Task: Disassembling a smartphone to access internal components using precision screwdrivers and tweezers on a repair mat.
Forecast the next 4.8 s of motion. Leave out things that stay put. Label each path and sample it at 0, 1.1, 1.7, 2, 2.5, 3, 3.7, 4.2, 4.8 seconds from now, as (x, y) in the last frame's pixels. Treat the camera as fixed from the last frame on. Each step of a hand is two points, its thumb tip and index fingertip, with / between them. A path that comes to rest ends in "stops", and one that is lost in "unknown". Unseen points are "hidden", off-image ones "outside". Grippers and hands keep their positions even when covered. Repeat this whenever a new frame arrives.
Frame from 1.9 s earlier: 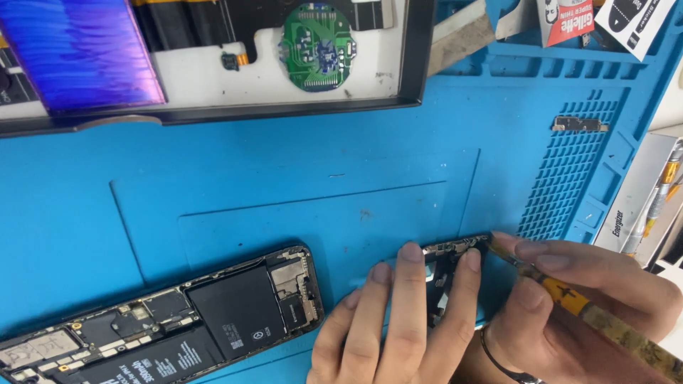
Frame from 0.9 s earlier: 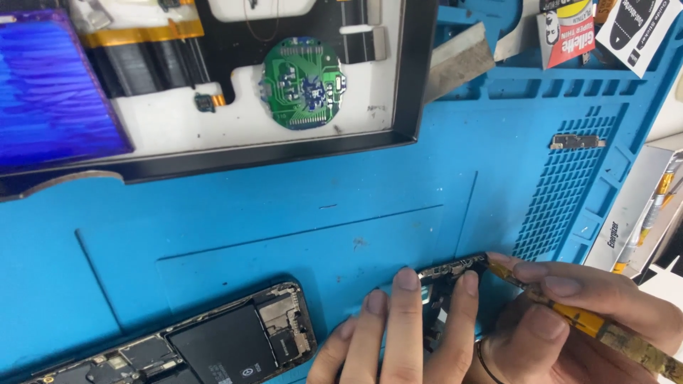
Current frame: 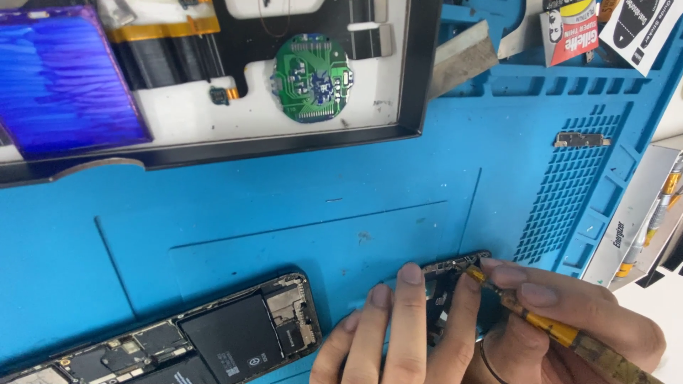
worn yellow precision screwdriver: (568, 336) hidden outside outside outside outside outside outside hidden
left hand: (465, 302)/(473, 285) outside outside outside outside (612, 188)/(596, 205) (596, 147)/(593, 181) (628, 170)/(618, 218) unknown

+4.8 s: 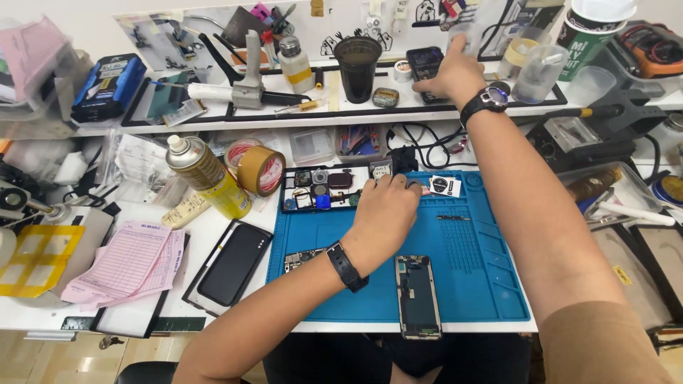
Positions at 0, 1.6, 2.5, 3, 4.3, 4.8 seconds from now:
clear plastic screw organizer box: hidden (375, 148) (363, 267) (359, 259) (417, 263) (412, 280)
left hand: (401, 202)/(410, 199) (392, 194)/(373, 175) (365, 310)/(340, 291) (364, 298)/(337, 283) (413, 299)/(384, 274) (416, 316)/(386, 291)
right hand: (414, 87)/(464, 35) (414, 85)/(442, 49) (428, 47)/(433, 55) (431, 49)/(426, 54) (438, 276)/(438, 285) (434, 287)/(437, 306)

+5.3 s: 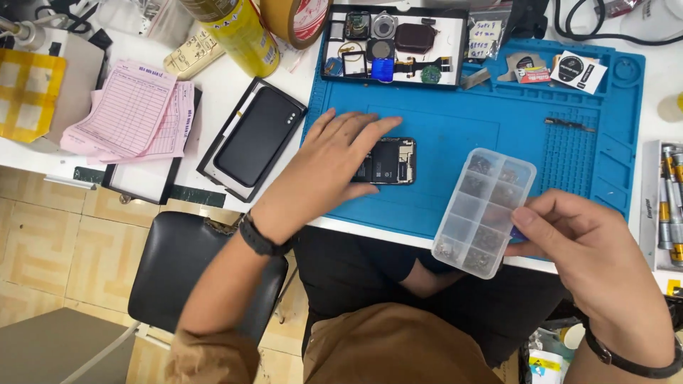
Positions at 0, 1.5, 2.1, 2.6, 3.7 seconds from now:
clear plastic screw organizer box: (483, 213) (416, 187) (413, 182) (419, 180) (439, 192)
opened smartphone body with exposed battery: (374, 161) (344, 137) stops
left hand: (376, 197)/(395, 125) (415, 220)/(401, 181) (390, 196)/(369, 159) (389, 201)/(395, 175) (438, 245)/(401, 178)
right hand: (514, 212)/(506, 228) (451, 199)/(447, 197) (444, 206)/(453, 201) (438, 217)/(439, 208) outside

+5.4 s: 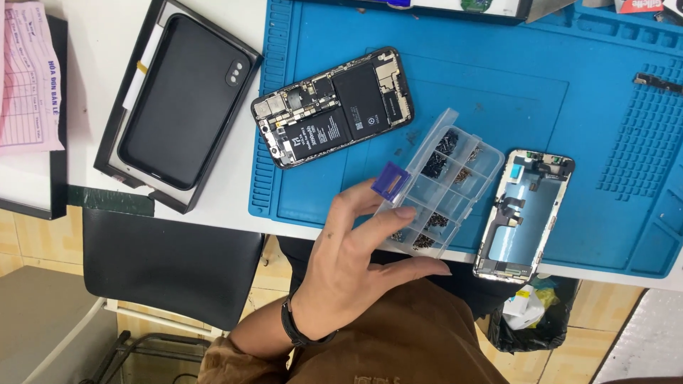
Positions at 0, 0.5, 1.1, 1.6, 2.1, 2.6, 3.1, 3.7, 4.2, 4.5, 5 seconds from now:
clear plastic screw organizer box: (440, 192) (438, 177) (438, 153) (436, 155) (433, 146) (434, 148) (438, 144) (444, 155) (450, 159) (450, 162) (449, 180)
metal tweezers: hidden (582, 292) (481, 253) (464, 238) (470, 243) (468, 246) (486, 247) (478, 306) (471, 291) (496, 254) (495, 237)
left hand: (436, 268)/(409, 214) (427, 258)/(399, 203) (398, 211)/(400, 177) (395, 195)/(396, 184) (392, 191)/(400, 176) (392, 198)/(400, 181) (416, 208)/(397, 170) (428, 229)/(404, 178) (437, 236)/(403, 180) (448, 227)/(416, 190) (451, 231)/(411, 200)

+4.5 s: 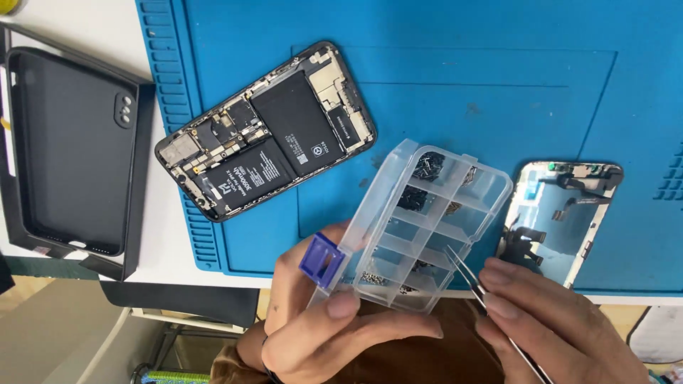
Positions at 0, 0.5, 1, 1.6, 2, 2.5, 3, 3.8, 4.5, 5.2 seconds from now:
clear plastic screw organizer box: (427, 227) (425, 232) (426, 232) (428, 233) (433, 234) (430, 233) (427, 236) (423, 238) (426, 252) (424, 251)
metal tweezers: (502, 320) (487, 318) (483, 313) (485, 316) (489, 316) (503, 313) (515, 319) (536, 327) (613, 348) (603, 340)
left hand: (430, 310)/(370, 296) (442, 295)/(376, 283) (437, 315)/(341, 294) (446, 302)/(352, 284) (455, 312)/(355, 299) (442, 320)/(344, 300) (423, 350)/(343, 313) (433, 367)/(349, 320) (456, 326)/(456, 335) (427, 348)/(430, 353)
right hand: (477, 337)/(482, 286) (452, 315)/(466, 270) (461, 338)/(470, 282) (459, 330)/(467, 278) (458, 324)/(467, 281) (480, 335)/(480, 280) (473, 319)/(481, 284) (488, 312)/(487, 284) (566, 333)/(557, 306) (613, 349)/(589, 318)

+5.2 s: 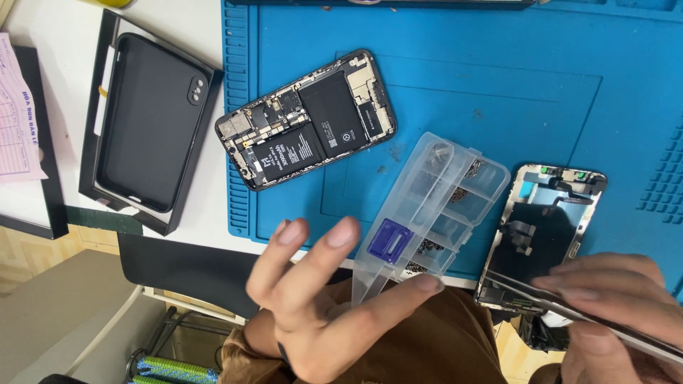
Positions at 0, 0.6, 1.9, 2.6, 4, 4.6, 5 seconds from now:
metal tweezers: (587, 320) outside outside outside outside hidden hidden
right hand: (591, 317)/(573, 294) outside outside outside outside outside outside

